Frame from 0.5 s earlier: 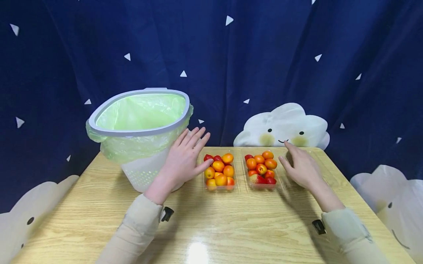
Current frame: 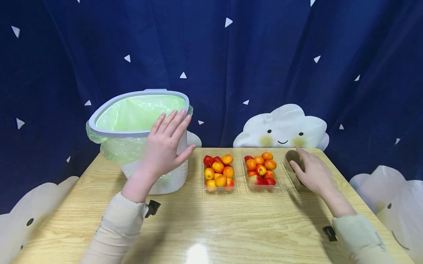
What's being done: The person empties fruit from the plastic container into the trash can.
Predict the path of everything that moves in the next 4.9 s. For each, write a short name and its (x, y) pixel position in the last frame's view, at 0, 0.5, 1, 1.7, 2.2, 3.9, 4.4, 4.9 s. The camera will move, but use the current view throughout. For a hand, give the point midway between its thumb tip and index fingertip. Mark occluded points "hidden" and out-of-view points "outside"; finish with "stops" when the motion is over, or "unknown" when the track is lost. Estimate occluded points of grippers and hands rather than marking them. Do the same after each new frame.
left hand: (194, 131) (162, 119) (135, 113) (124, 110) (117, 112) (115, 113) unknown
right hand: (295, 154) (310, 155) (320, 159) (322, 161) (322, 162) unknown

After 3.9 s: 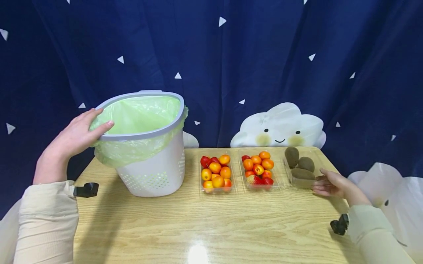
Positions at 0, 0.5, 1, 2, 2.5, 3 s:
clear plastic kiwi container: hidden (304, 166) (303, 162) (294, 138) (283, 130) (273, 125)

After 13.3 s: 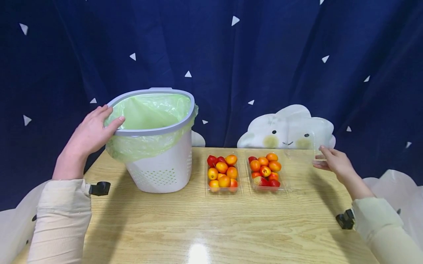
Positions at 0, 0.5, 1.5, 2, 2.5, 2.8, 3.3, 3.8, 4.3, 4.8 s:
clear plastic kiwi container: (299, 139) (315, 152) (316, 174) (317, 176) stops
right hand: (322, 148) (329, 161) (334, 177) unknown

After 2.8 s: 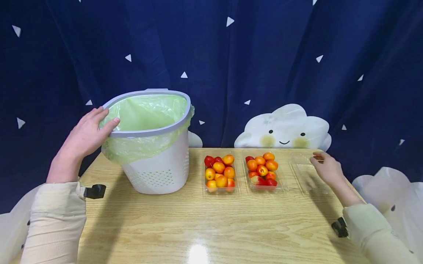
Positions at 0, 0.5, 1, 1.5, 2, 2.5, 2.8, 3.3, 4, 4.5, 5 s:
clear plastic container of orange and red fruit: (262, 172) (262, 172) (262, 172) (263, 171) (262, 171) (260, 170) (261, 168) (261, 162) (257, 145) (250, 138) (242, 130)
right hand: (314, 155) (288, 160) (280, 169) (278, 176) (275, 174) (271, 175) (274, 171) (275, 164) (273, 147) (267, 140) (259, 131)

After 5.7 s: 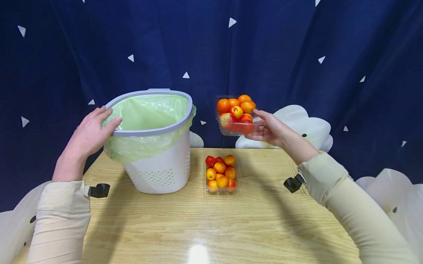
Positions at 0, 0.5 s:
clear plastic container of orange and red fruit: (237, 115) (228, 107)
right hand: (251, 118) (245, 108)

